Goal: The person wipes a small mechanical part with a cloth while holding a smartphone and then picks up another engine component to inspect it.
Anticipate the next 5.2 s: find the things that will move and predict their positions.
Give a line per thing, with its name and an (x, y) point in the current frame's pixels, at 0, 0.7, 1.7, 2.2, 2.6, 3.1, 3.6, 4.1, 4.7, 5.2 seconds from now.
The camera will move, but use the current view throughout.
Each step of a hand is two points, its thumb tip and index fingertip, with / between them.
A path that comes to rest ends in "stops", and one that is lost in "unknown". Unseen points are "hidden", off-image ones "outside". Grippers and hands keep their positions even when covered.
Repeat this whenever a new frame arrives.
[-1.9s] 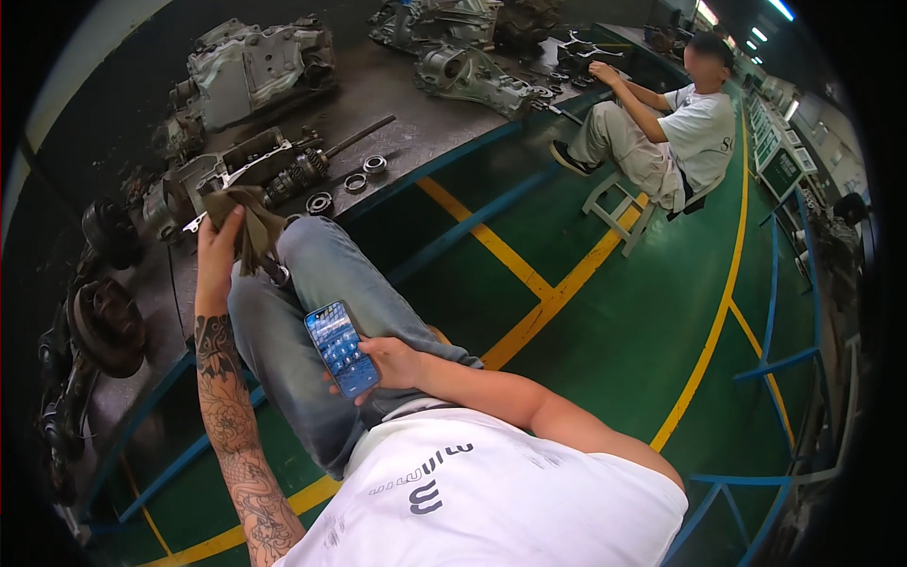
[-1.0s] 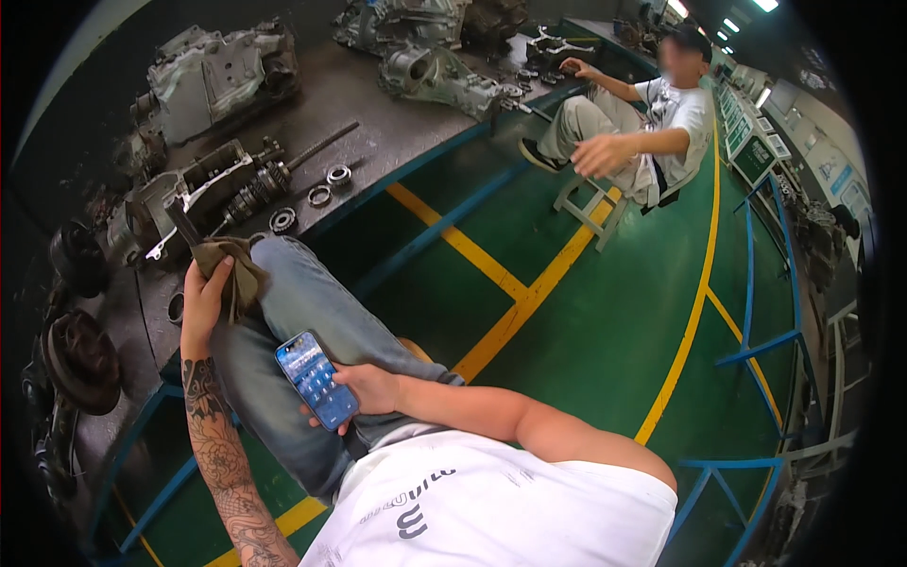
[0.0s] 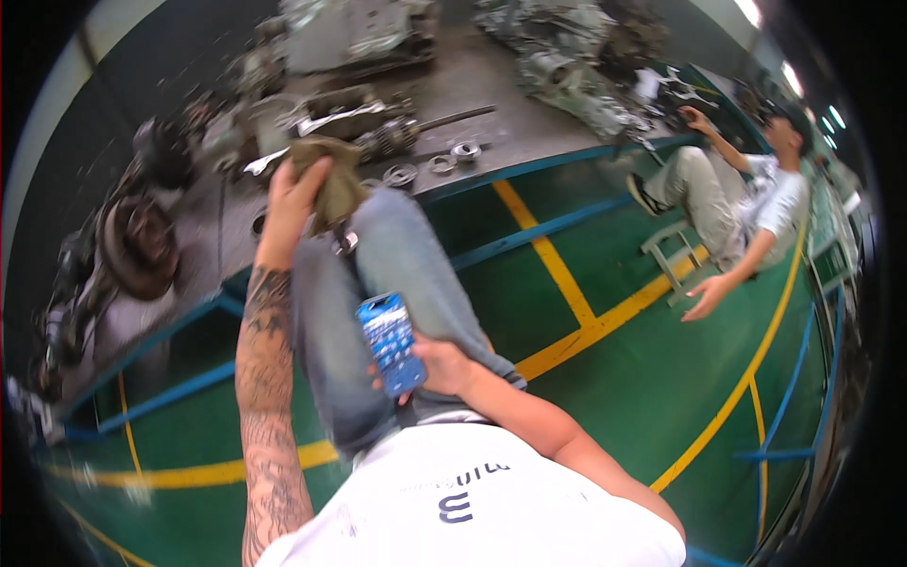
smartphone: (391, 344) (386, 339) (368, 208) (361, 179) (363, 184) (342, 169) (339, 165) (344, 154) (391, 213) (424, 287)
olive-brown cloth: (330, 180) (343, 207) (328, 197) (321, 186) (325, 202) (311, 180) (303, 174) (309, 168) (338, 202) (333, 209)
dark metal shaft: (342, 234) (317, 160) (317, 161) (308, 158) (309, 167) (295, 159) (287, 156) (333, 229) (312, 157) (303, 163)
left hand: (322, 169)/(327, 160) (342, 197)/(341, 182) (334, 194)/(332, 175) (324, 187)/(323, 170) (325, 185)/(331, 175) (308, 179)/(318, 173) (307, 171)/(316, 167) (307, 162)/(315, 157) (328, 181)/(333, 176) (322, 188)/(326, 182)
right hand: (414, 346)/(379, 334) (400, 340)/(373, 324) (365, 206)/(339, 205) (360, 182)/(336, 180) (356, 182)/(340, 185) (330, 182)/(326, 179) (333, 175)/(326, 176) (341, 159)/(327, 172) (401, 216)/(368, 228) (442, 279)/(404, 291)

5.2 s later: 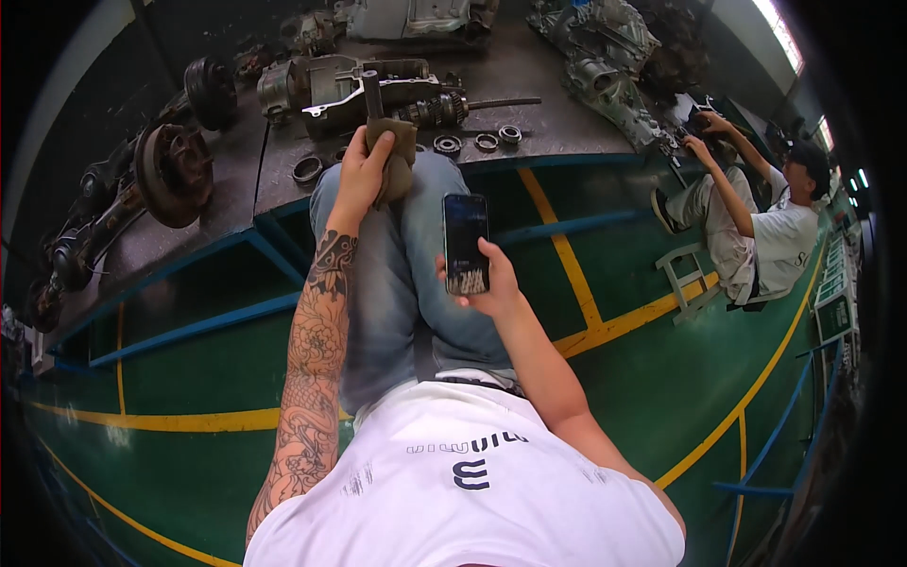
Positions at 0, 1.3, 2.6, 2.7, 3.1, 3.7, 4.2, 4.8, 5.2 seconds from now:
smartphone: (466, 244) (467, 251) (482, 278) (482, 278) (486, 275) (489, 274) (488, 276) (536, 262) (659, 282)
olive-brown cloth: (394, 156) (397, 124) (393, 154) (394, 139) (392, 157) (388, 158) (386, 157) (384, 163) (397, 153)
dark metal shaft: (374, 108) (400, 184) (371, 99) (368, 91) (372, 105) (368, 107) (366, 107) (361, 111) (378, 102)
left hand: (389, 133)/(391, 130) (401, 110)/(400, 100) (390, 131)/(393, 123) (385, 114)/(390, 109) (390, 127)/(395, 126) (387, 130)/(392, 128) (384, 129)/(391, 126) (385, 130)/(391, 126) (400, 127)/(405, 122)
right hand: (485, 239)/(447, 245) (503, 241)/(448, 249) (491, 268)/(444, 276) (492, 270)/(443, 278) (494, 270)/(450, 276) (493, 272)/(453, 276) (493, 272)/(453, 276) (574, 260)/(523, 253) (680, 296)/(661, 267)

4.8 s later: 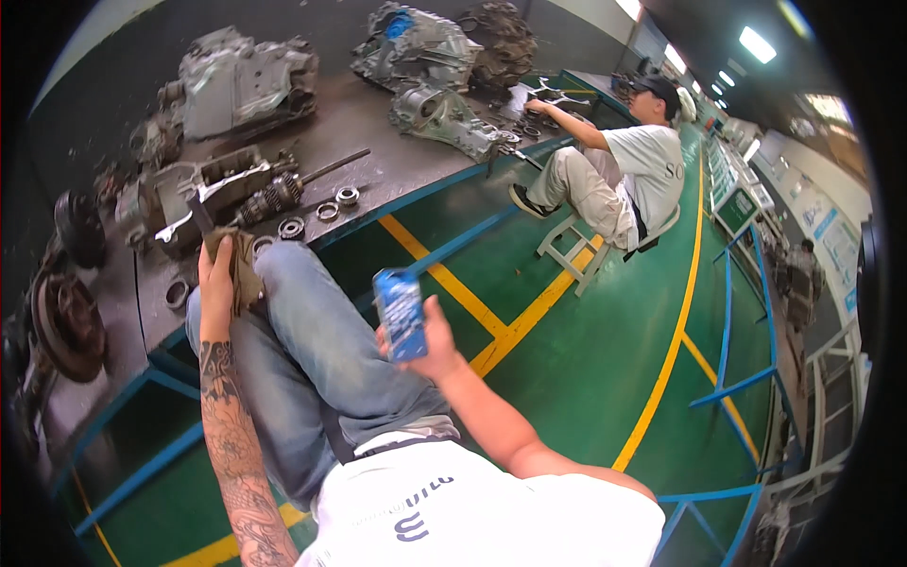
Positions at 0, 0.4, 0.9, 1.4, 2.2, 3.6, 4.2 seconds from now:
smartphone: (401, 315) (531, 280) (554, 289) (554, 288) (614, 179) stops
olive-brown cloth: (238, 266) (246, 254) (251, 257) (227, 272) (275, 337) (292, 364) (312, 368)
dark metal shaft: (204, 221) (216, 208) (218, 212) (186, 229) (253, 267) (254, 324) (292, 318)
left hand: (230, 234)/(235, 227) (241, 228)/(245, 220) (238, 229)/(242, 222) (204, 242)/(210, 234) (253, 290)/(273, 293) (272, 336)/(278, 330) (300, 389)/(300, 374)
right hand: (441, 295)/(391, 307) (564, 280)/(534, 262) (581, 289)/(554, 270) (572, 294)/(551, 270) (381, 333)/(351, 326) (304, 362)/(291, 346) (293, 356)/(288, 344)

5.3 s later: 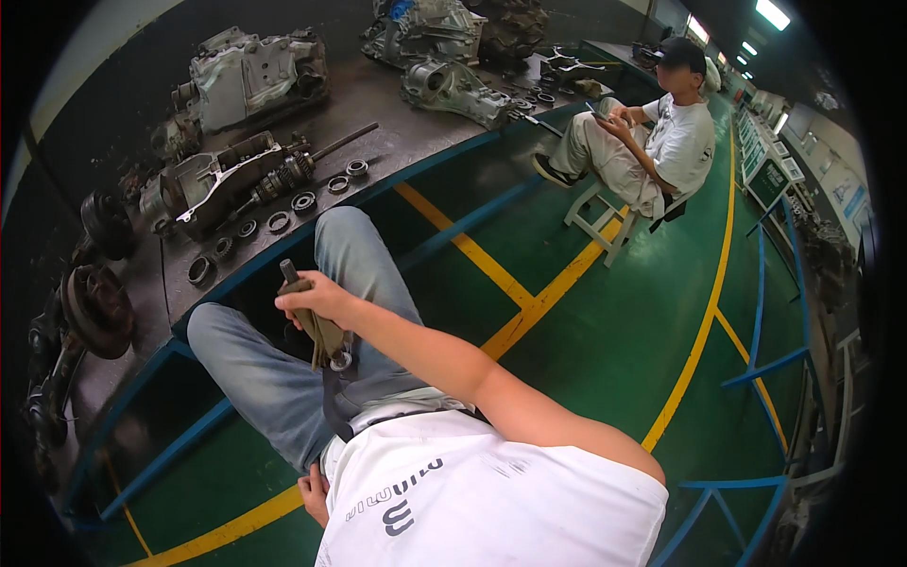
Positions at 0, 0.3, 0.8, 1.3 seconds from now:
olive-brown cloth: (320, 326) (327, 345) (327, 354) (315, 357)
dark metal shaft: (295, 282) (303, 297) (300, 305) (279, 321)
right hand: (279, 305)/(286, 301) (292, 329)/(300, 325) (292, 341)/(297, 333) (277, 355)/(281, 341)

